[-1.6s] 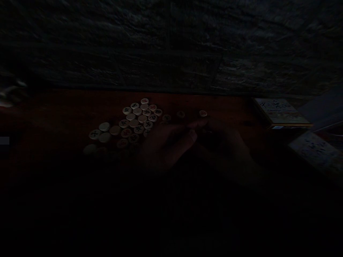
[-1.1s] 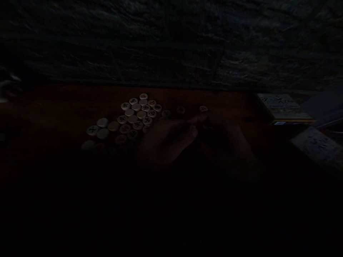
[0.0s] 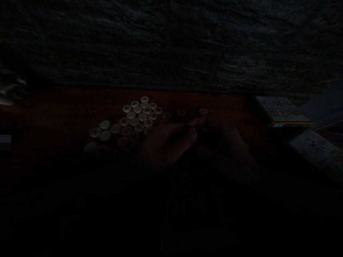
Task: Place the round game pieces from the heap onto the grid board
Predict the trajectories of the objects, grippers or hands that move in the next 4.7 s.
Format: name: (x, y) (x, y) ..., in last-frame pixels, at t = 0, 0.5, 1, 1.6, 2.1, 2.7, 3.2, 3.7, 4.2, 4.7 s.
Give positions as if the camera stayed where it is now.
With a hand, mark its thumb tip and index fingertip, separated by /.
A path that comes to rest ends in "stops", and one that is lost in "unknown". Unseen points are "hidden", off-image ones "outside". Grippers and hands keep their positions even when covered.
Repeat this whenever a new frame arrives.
left hand: (199, 130)/(206, 131) (198, 130)/(207, 131) (197, 131)/(205, 132) (197, 131)/(201, 142) (197, 131)/(201, 142) (198, 130)/(204, 136) (197, 129)/(198, 145) stops

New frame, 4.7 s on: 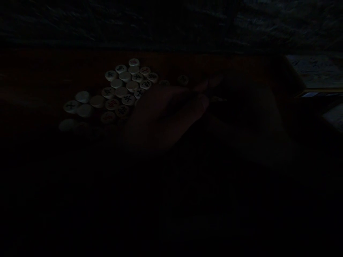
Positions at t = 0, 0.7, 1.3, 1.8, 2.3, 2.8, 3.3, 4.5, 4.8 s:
left hand: (206, 96)/(206, 119) (207, 97)/(212, 113) (206, 99)/(211, 113) (207, 98)/(216, 107) (207, 98)/(214, 113) (207, 97)/(213, 115) (208, 98)/(214, 112) (206, 98)/(208, 114) (207, 99)/(210, 116)
right hand: (196, 115)/(196, 102) (194, 116)/(193, 96) stops

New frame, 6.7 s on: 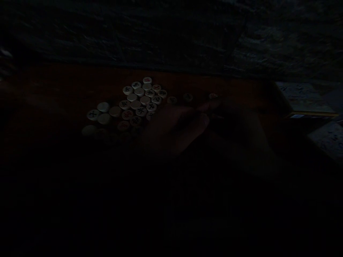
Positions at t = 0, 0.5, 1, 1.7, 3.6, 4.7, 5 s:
left hand: (209, 117)/(211, 129) (209, 117)/(213, 130) (208, 117)/(210, 131) (208, 117)/(213, 128) (205, 115)/(202, 133) (209, 117)/(210, 130) (208, 118)/(209, 130)

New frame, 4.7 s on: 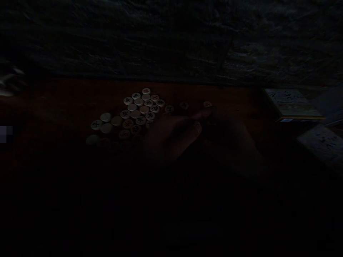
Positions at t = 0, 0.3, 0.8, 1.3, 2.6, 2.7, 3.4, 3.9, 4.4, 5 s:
round wooden game piece: hidden hidden hidden hidden (203, 128) (203, 129) (191, 122) (192, 123) (195, 124) (195, 126)
left hand: (202, 125)/(203, 136) (201, 125)/(203, 136) (202, 125)/(201, 138) (200, 125)/(201, 138) (202, 121)/(207, 132) (206, 123)/(207, 137) (197, 119)/(198, 123) (195, 119)/(201, 120) (196, 121)/(200, 122) (194, 124)/(197, 128)
right hand: (190, 137)/(190, 123) (190, 137)/(190, 122) (190, 138)/(190, 123) (191, 137)/(191, 123) (191, 133)/(200, 132) (192, 134)/(202, 134) (195, 131)/(190, 118) (195, 122)/(194, 118) (197, 124)/(202, 124) (195, 128)/(199, 126)

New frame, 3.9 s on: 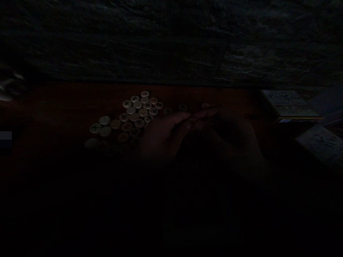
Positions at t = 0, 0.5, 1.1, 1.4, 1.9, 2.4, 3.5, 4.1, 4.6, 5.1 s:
left hand: (194, 121)/(200, 122) (195, 123)/(199, 124) (193, 126)/(196, 130) (190, 127)/(197, 133) stops
right hand: (194, 124)/(193, 120) (196, 126)/(202, 126) (194, 130)/(198, 128) (194, 131)/(196, 131) (194, 132)/(196, 131) (194, 131)/(197, 131) (193, 131)/(196, 132) (195, 131)/(198, 132) (194, 130)/(197, 131) (194, 130)/(195, 132)

